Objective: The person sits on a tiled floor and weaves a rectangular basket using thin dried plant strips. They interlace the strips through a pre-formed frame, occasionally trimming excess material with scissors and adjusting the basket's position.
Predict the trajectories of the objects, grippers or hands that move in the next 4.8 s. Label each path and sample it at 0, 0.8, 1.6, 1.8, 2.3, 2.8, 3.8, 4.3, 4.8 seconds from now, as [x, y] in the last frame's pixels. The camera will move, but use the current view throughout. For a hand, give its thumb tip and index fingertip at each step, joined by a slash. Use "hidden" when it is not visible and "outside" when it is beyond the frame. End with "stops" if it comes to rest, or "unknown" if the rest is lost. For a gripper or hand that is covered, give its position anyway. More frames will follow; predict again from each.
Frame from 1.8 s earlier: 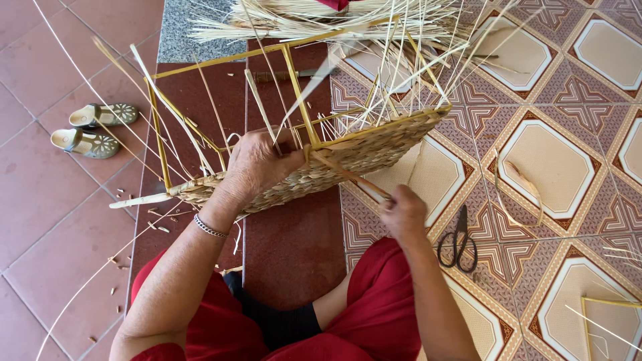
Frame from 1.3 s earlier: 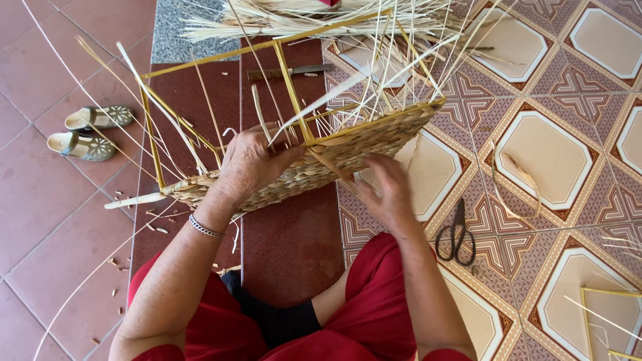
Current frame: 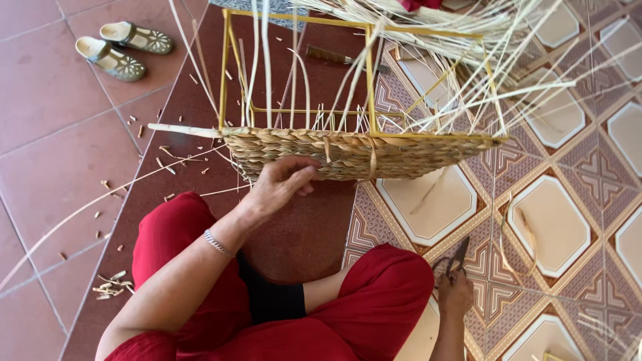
woven basket with yellow frame: [356, 115] [341, 119] [341, 115] [344, 116] [346, 120] [347, 119] [346, 123] stops
black metal scissors: [453, 266] [461, 262] [334, 180] [334, 178] [334, 177] [395, 212] [484, 275] stops
flat tan plant strip: [372, 162] [372, 162] [372, 162] [372, 162] [372, 162] [372, 162] [372, 162] [402, 193] [485, 199]
short tan strip end piece: [327, 150] [317, 145] [304, 149] [306, 149] [306, 153] [299, 198] [286, 276] stops
left hand: [309, 172]/[315, 166] [318, 155]/[324, 159] [301, 158]/[310, 164] [302, 159]/[311, 166] [305, 162]/[311, 172] [309, 233]/[300, 227] [372, 127]/[386, 126] [366, 122]/[371, 123] [371, 123]/[379, 120]
right hand: [441, 271]/[455, 267] [448, 255]/[457, 254] [359, 182]/[329, 184] [361, 183]/[325, 181] [348, 188]/[327, 180] [402, 223]/[383, 208] [354, 191]/[363, 176] [416, 221]/[416, 209] [517, 220]/[512, 207]

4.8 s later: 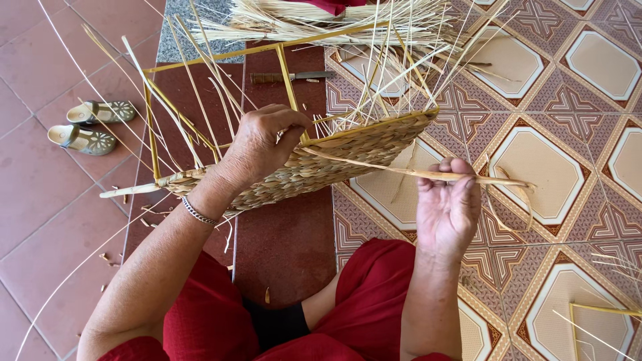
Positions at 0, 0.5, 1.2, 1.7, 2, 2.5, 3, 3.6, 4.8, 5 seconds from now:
flat tan plant strip: [416, 173] [350, 212] [314, 151] [324, 150] [332, 150] [317, 154] [330, 192] [332, 202] [380, 172] [343, 163]
left hand: [302, 128]/[309, 122] [336, 152]/[353, 139] [316, 141]/[319, 132] [319, 142]/[324, 137] [324, 145]/[328, 135] [317, 147]/[332, 124] [309, 141]/[314, 134] [318, 148]/[320, 144] [311, 115]/[314, 85] [313, 130]/[328, 108]
right hand: [468, 184]/[459, 172] [357, 167]/[347, 174] [327, 168]/[326, 144] [323, 161]/[324, 148] [321, 159]/[327, 151] [319, 154]/[327, 157] [342, 233]/[342, 234] [327, 175]/[327, 178] [389, 172]/[378, 178] [351, 177]/[348, 189]

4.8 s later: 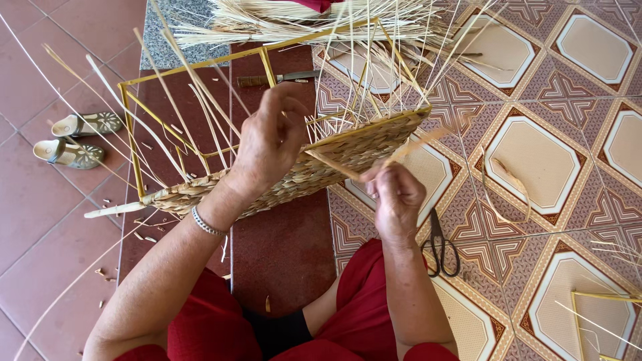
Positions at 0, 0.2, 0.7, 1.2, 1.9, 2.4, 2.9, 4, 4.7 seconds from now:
flat tan plant strip: [369, 172] [330, 166] [291, 143] [297, 148] [316, 140] [319, 158] [321, 175] [348, 170] [293, 132]
left hand: [295, 119]/[295, 87] [297, 134]/[308, 112] [300, 125]/[308, 119] [305, 139]/[306, 131] [314, 144]/[317, 134] [305, 129]/[309, 127] [301, 150]/[304, 137] [280, 131]/[284, 102] [300, 106]/[307, 104]
right hand: [379, 171]/[368, 178] [340, 179]/[338, 192] [319, 166]/[318, 151] [316, 166]/[315, 149] [314, 153]/[321, 148] [321, 186]/[324, 189] [332, 196]/[337, 182] [353, 170]/[345, 177] [333, 155]/[331, 147]

